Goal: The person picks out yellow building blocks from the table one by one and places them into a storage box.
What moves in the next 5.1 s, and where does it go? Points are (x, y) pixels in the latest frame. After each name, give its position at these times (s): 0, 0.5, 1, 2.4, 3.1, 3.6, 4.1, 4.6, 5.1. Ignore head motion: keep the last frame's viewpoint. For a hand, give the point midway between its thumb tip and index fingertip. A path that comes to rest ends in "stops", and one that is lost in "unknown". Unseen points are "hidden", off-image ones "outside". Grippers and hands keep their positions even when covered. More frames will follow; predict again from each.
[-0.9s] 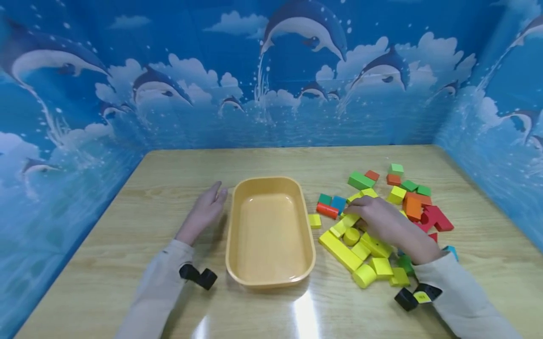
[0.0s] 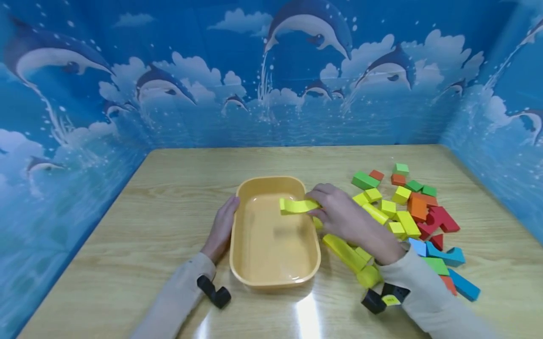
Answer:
yellow arch block: (299, 205) (279, 259) (275, 272) stops
short yellow cylinder: (356, 237) (356, 237) (356, 237) (356, 237) (316, 220) (304, 265) (304, 269) (305, 271) (304, 265)
right hand: (307, 210) (288, 262) (278, 269) (359, 219) (309, 221) (299, 260) (297, 261) (298, 269) (289, 269)

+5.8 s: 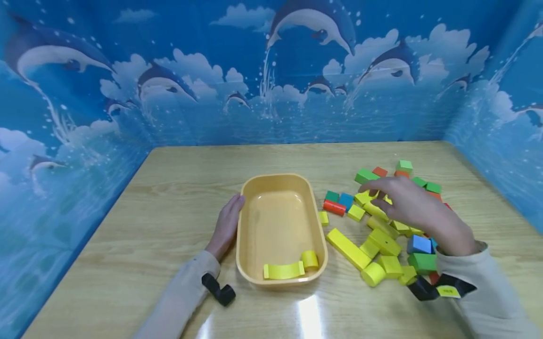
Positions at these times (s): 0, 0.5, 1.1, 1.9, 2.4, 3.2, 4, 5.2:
short yellow cylinder: (373, 274) (373, 274) (343, 283) (257, 262) (254, 262) (255, 256) (254, 266) (253, 265)
right hand: (361, 205) (372, 278) (331, 301) (251, 256) (255, 262) (272, 269) (263, 269) (298, 253)

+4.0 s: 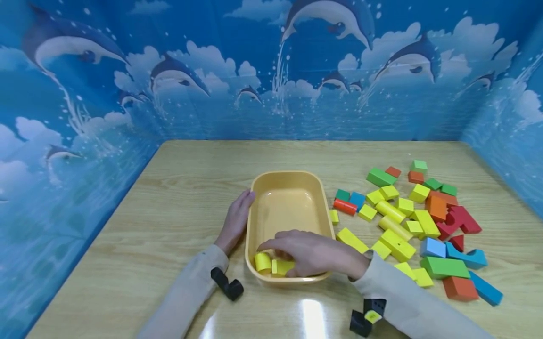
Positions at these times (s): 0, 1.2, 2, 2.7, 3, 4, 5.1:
medium yellow rectangular block: (375, 197) (375, 197) (375, 197) (375, 197) (375, 197) (386, 193) (290, 243)
right hand: (272, 266) (307, 252) (269, 256) (271, 253) (347, 200) (371, 200) (296, 243)

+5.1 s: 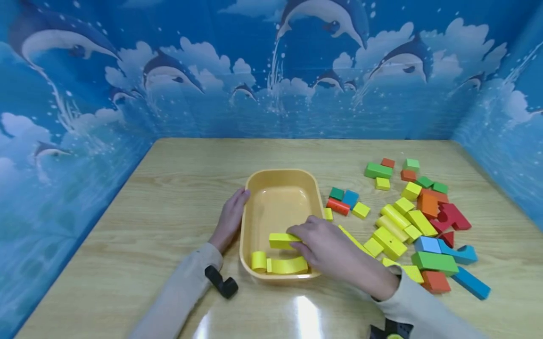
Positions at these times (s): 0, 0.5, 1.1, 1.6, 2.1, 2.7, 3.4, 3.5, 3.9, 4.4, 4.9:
medium yellow rectangular block: (284, 241) (286, 229) stops
long yellow rectangular block: (355, 240) (355, 240) (355, 240) (355, 240) (346, 232) (287, 236) (282, 240) (282, 244) stops
right hand: (291, 241) (289, 231) (290, 229) (347, 222) (347, 237) (287, 235) (281, 242) (281, 244) stops

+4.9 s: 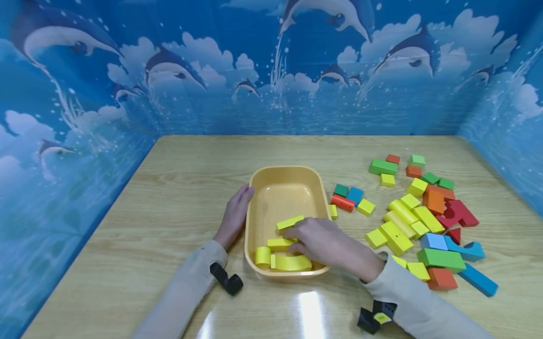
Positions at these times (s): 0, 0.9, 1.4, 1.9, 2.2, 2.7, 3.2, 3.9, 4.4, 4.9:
small yellow square block: (333, 212) (333, 212) (333, 212) (333, 212) (333, 212) (335, 198) (291, 241) (279, 250) stops
right hand: (284, 244) (293, 228) (295, 234) (333, 193) (339, 210) (330, 200) (287, 242) (278, 248) (287, 251) (370, 226)

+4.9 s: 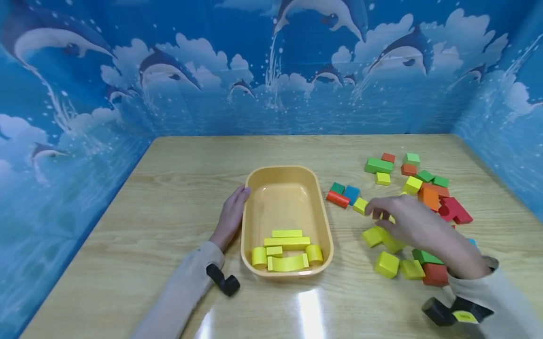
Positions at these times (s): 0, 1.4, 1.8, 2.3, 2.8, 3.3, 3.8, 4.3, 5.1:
small yellow square block: (372, 236) (296, 251) stops
yellow block with a hole: (391, 239) (391, 239) (390, 237) (390, 236) (381, 234) (334, 205) (286, 221) stops
right hand: (365, 225) (296, 250) (315, 223) (386, 233) (374, 234) (326, 205) (279, 221) (281, 219) (364, 202)

